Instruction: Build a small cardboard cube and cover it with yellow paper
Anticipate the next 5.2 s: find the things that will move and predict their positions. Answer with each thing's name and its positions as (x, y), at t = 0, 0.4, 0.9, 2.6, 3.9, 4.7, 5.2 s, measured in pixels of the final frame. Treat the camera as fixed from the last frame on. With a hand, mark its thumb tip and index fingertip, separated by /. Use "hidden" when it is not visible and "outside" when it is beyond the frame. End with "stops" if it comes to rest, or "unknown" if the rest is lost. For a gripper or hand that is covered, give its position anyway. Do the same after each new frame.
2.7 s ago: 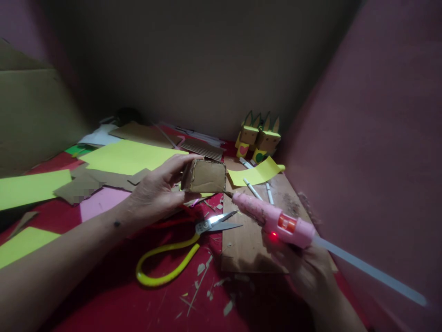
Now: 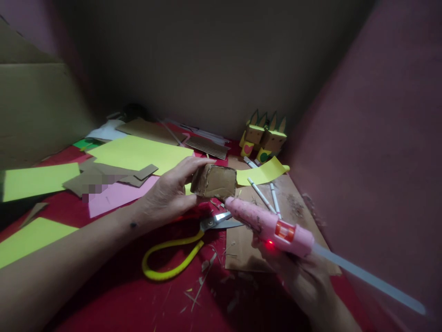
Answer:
small cardboard cube: (215, 181) (216, 182) (216, 183) (218, 184) (217, 182) (214, 177) (255, 173)
pink hot glue gun: (272, 228) (270, 228) (266, 229) hidden hidden hidden (313, 233)
left hand: (212, 193)/(219, 166) (211, 193)/(219, 167) (211, 194)/(221, 168) (219, 202)/(223, 170) (216, 199)/(219, 168) (220, 205)/(216, 169) (193, 179)/(194, 170)
right hand: (263, 249)/(252, 225) (252, 247)/(243, 209) (249, 246)/(235, 203) unknown

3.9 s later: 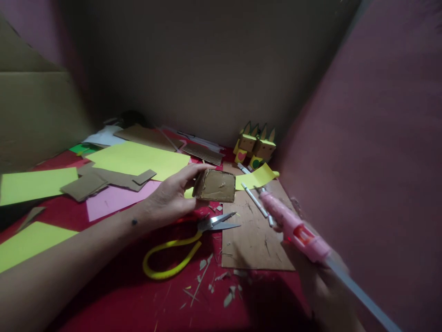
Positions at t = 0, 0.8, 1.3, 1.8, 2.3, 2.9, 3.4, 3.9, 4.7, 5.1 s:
small cardboard cube: (215, 185) (213, 181) (248, 178) (245, 184) (237, 191) (226, 199) (230, 197) (224, 209) (218, 205) (220, 204)
small yellow paper rectangle: (189, 193) (189, 193) (189, 193) (201, 189) (202, 169) (231, 173) (236, 184) (240, 193) (234, 198) (233, 198)
left hand: (215, 200)/(216, 173) (219, 205)/(214, 174) (191, 184)/(191, 175) (191, 194)/(190, 181) (195, 173)/(192, 169) (203, 175)/(196, 167) unknown

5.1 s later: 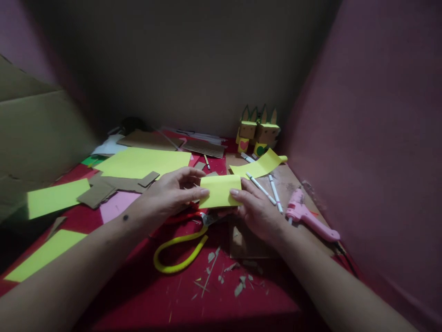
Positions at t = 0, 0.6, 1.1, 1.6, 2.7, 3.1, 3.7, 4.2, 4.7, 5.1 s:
small cardboard cube: (221, 197) (220, 200) (221, 199) (222, 196) (226, 190) (228, 190) (227, 189) (226, 193) (225, 193) (218, 193)
small yellow paper rectangle: (220, 191) (220, 192) (221, 190) (222, 195) (225, 204) (227, 208) (227, 203) (226, 187) (225, 190) (218, 197)
left hand: (214, 193)/(205, 180) (211, 198)/(208, 193) (219, 204)/(223, 187) (225, 209)/(224, 184) (225, 194)/(220, 176) (227, 202)/(222, 175) (219, 186)/(219, 176) (221, 188)/(224, 174) (227, 198)/(227, 177) (227, 197)/(222, 182)
right hand: (226, 192)/(223, 181) (229, 191)/(220, 181) (229, 189)/(220, 181) (224, 202)/(223, 183) (221, 200)/(227, 180) (223, 202)/(230, 182) (234, 191)/(229, 178) (234, 187)/(228, 173) (222, 204)/(225, 178) (213, 215)/(220, 179)

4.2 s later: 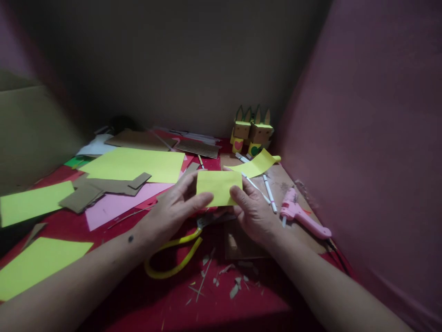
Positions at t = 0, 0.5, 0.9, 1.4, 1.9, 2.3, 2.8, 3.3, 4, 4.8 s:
small cardboard cube: (220, 194) (219, 193) (212, 194) (215, 196) (217, 198) (218, 201) (220, 198) (220, 198) (220, 205) (218, 197)
small yellow paper rectangle: (220, 188) (219, 191) (212, 198) (215, 200) (217, 203) (217, 194) (220, 191) (220, 191) (221, 190) (214, 180)
left hand: (215, 189)/(218, 175) (221, 198)/(221, 178) (221, 198)/(216, 182) (208, 180)/(219, 181) (207, 182)/(220, 182) (213, 183)/(219, 187) (219, 200)/(223, 180) (220, 206)/(225, 181) (207, 175)/(217, 186) (211, 195)/(208, 162)
right hand: (228, 187)/(222, 173) (216, 205)/(219, 178) (207, 217)/(214, 180) (226, 186)/(220, 183) (226, 183)/(224, 186) (221, 192)/(219, 182) (213, 205)/(217, 184) (219, 206)/(216, 186) (227, 182)/(220, 186) (223, 194)/(214, 190)

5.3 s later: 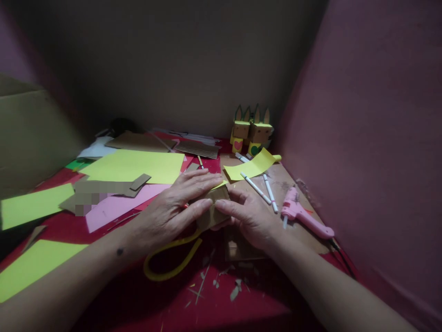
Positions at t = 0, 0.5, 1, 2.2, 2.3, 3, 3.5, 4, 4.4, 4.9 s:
small cardboard cube: (214, 207) (231, 184) (222, 192) (224, 193) (228, 189) (212, 194) (209, 195) (217, 194) (218, 196) (221, 197)
small yellow paper rectangle: (218, 185) (229, 167) (220, 174) (223, 172) (227, 168) (211, 177) (209, 181) (217, 189) (218, 197) (221, 198)
left hand: (214, 201)/(226, 182) (201, 181)/(202, 178) (211, 198)/(218, 173) (213, 214)/(210, 161) (211, 208)/(205, 160) (207, 206)/(214, 183) (209, 204)/(211, 174) (217, 203)/(217, 173) (219, 200)/(213, 175) (215, 191)/(216, 177)
right hand: (213, 203)/(209, 196) (235, 179)/(229, 176) (233, 183)/(221, 182) (238, 185)/(225, 182) (235, 188)/(230, 177) (212, 214)/(221, 180) (213, 215)/(218, 177) (238, 184)/(223, 173) (224, 193)/(221, 178) (218, 202)/(221, 180)

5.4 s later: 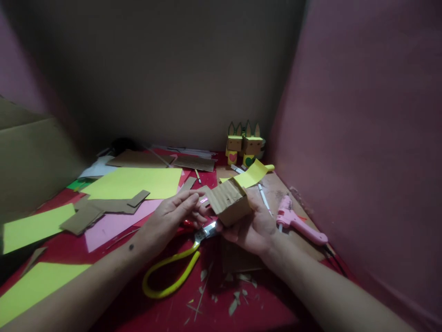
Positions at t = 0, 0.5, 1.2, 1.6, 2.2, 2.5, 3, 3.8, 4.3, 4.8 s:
small cardboard cube: (229, 201) (246, 221) (234, 205) (225, 214) (220, 222) (218, 223) (207, 233) (204, 231) (215, 215) (218, 209)
small yellow paper rectangle: (240, 187) (263, 202) (246, 187) (235, 195) (227, 205) (226, 206) (220, 217) (218, 220) (216, 216) (213, 227)
left hand: (203, 193)/(206, 195) (207, 197)/(211, 197) (203, 195)/(206, 193) (201, 218)/(217, 198) (202, 222)/(218, 202) (200, 215)/(215, 203) (209, 213)/(209, 208) (202, 202)/(202, 208) (214, 209)/(215, 198) (208, 209)/(214, 209)
right hand: (237, 187)/(219, 199) (248, 196)/(212, 199) (239, 189)/(214, 197) (230, 192)/(218, 206) (228, 199)/(215, 207) (228, 199)/(216, 209) (220, 208)/(212, 218) (220, 208)/(217, 216) (216, 211)/(219, 193) (211, 230)/(220, 192)

